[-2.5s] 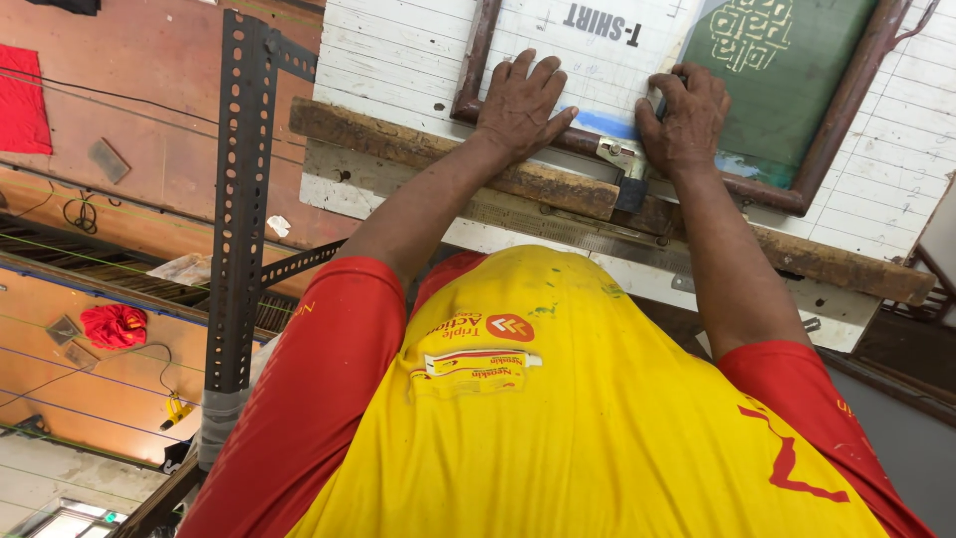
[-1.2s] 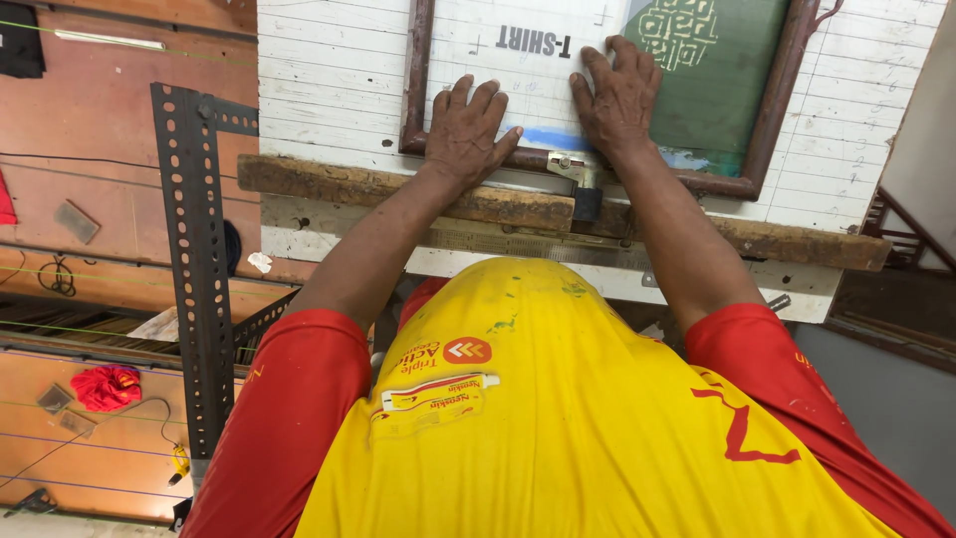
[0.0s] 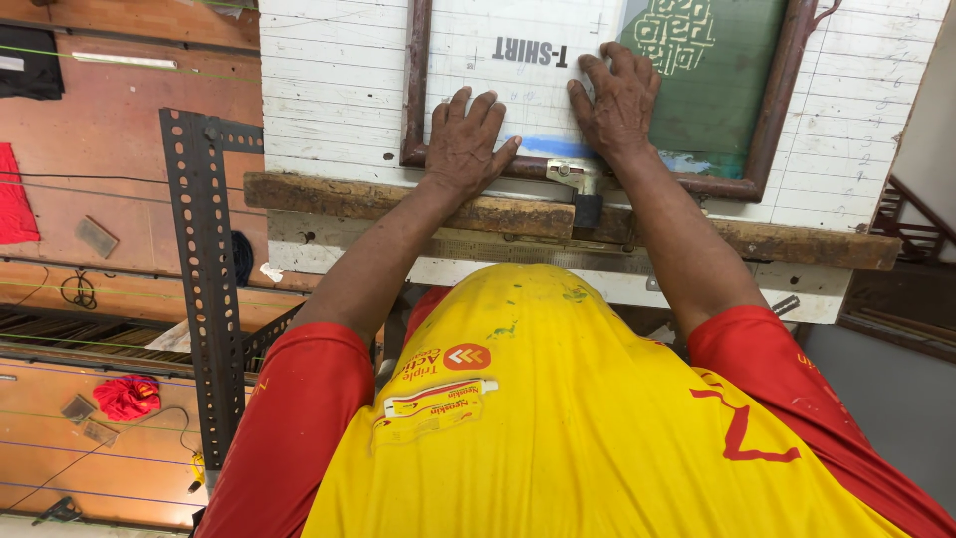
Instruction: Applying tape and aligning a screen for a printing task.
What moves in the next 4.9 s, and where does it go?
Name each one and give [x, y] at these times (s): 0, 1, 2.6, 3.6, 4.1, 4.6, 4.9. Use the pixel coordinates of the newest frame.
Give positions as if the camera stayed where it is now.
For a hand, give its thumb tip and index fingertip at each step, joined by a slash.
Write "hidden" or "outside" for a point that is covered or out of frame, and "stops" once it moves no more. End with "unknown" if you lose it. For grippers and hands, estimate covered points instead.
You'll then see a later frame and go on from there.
left hand: [514, 143]/[497, 107] [514, 142]/[497, 107] [550, 140]/[510, 77] stops
right hand: [572, 88]/[584, 62] [572, 89]/[582, 64] [615, 41]/[628, 6] [607, 28]/outside [618, 36]/outside [612, 38]/outside [612, 36]/outside

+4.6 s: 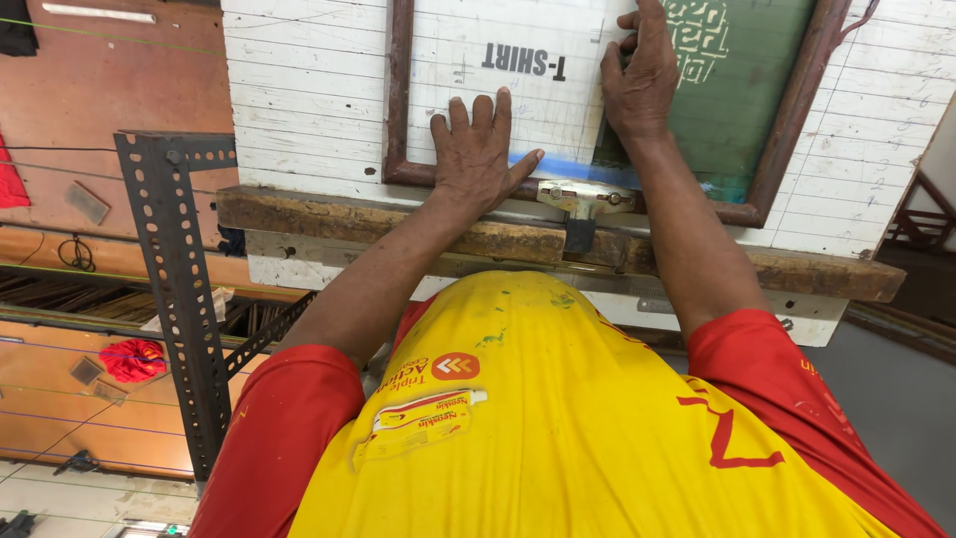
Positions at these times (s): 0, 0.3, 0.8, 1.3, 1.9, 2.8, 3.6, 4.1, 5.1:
left hand: [538, 158]/[500, 91] [537, 159]/[500, 93] [537, 159]/[504, 90] [536, 161]/[500, 91] [536, 160]/[501, 91] [538, 160]/[501, 94] [511, 167]/[472, 104] [497, 172]/[465, 107] [503, 161]/[471, 110]
right hand: [614, 48]/outside [615, 48]/outside [615, 49]/outside [614, 49]/outside [614, 51]/[632, 2] [617, 50]/[630, 7] [600, 60]/[599, 14] [600, 59]/[599, 16] [616, 60]/[608, 12]

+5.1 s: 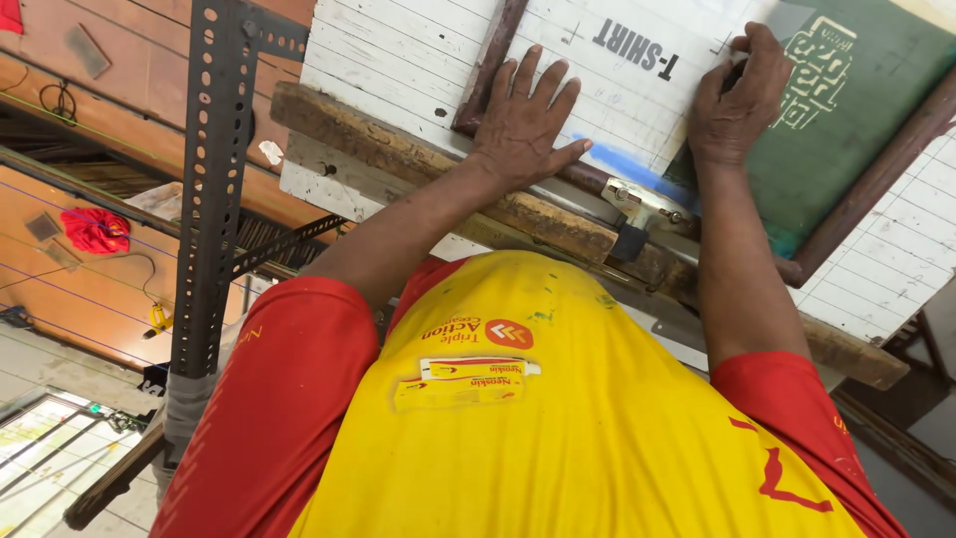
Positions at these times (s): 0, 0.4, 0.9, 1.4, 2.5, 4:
left hand: [587, 143]/[570, 80] [588, 141]/[571, 79] [587, 141]/[572, 80] [587, 143]/[572, 82] [584, 148]/[570, 85] [382, 387]/[362, 374]
right hand: [732, 78]/[750, 25] [732, 79]/[750, 25] [733, 78]/[750, 29] [733, 80]/[749, 33] [733, 72]/[752, 33] [443, 273]/[429, 262]

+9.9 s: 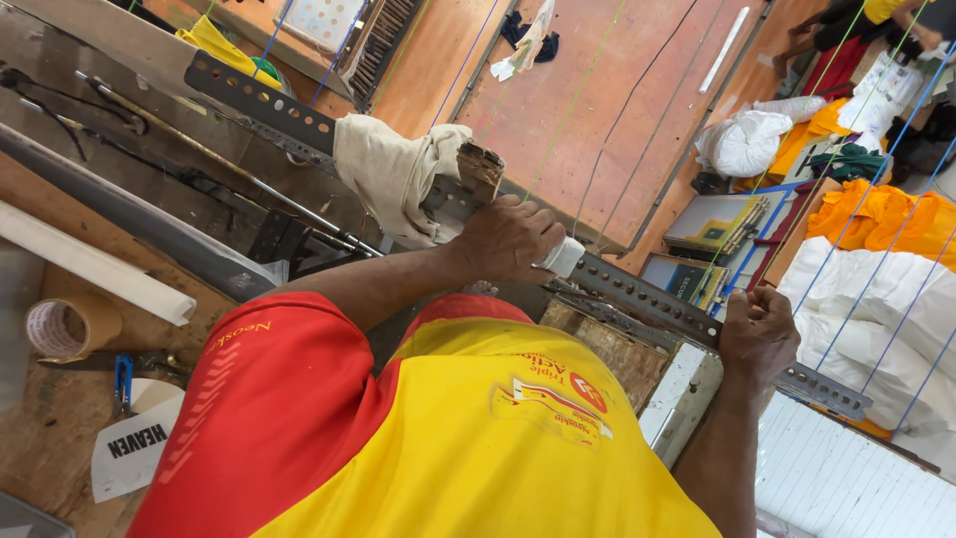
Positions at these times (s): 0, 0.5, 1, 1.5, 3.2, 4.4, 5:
left hand: [546, 280]/[546, 238] [548, 279]/[546, 238] [547, 277]/[547, 235] [549, 274]/[546, 236] [715, 502]/[731, 519] outside/[684, 529] [631, 408]/[609, 406]

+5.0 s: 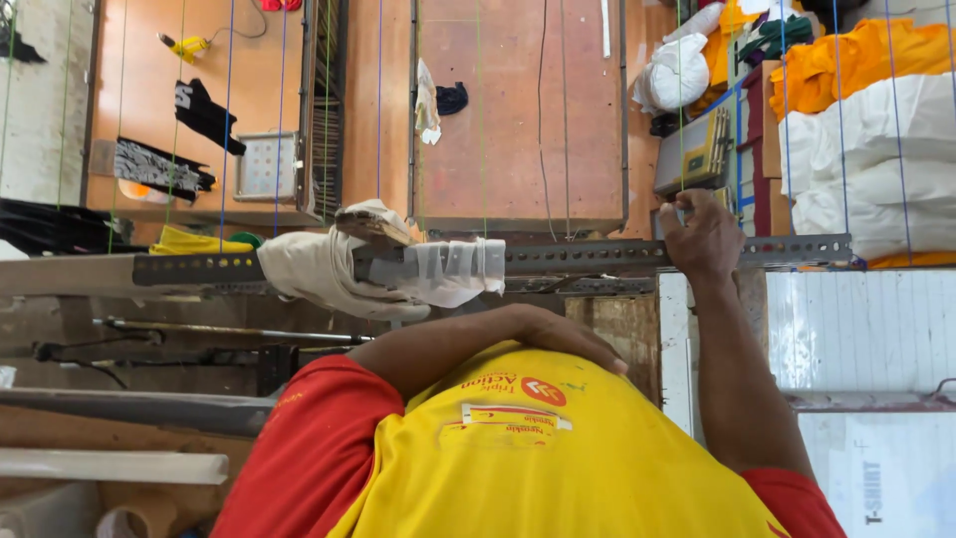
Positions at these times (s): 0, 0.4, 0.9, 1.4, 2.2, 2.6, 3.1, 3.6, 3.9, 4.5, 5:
left hand: [619, 367]/[616, 375] [594, 340]/[587, 359] [585, 338]/[585, 352] [520, 330]/[527, 341] [515, 367]/[512, 376] [528, 387]/[518, 364] [590, 435]/[590, 398] [807, 463]/[831, 446] [828, 479]/[858, 464] [815, 495]/[840, 461] [819, 505]/[834, 466]
right hand: [665, 207]/[679, 197] [665, 207]/[678, 198] [664, 197]/[674, 190] [667, 192]/[679, 183] [669, 389]/[675, 379] [759, 535]/[764, 530] outside outside outside outside outside

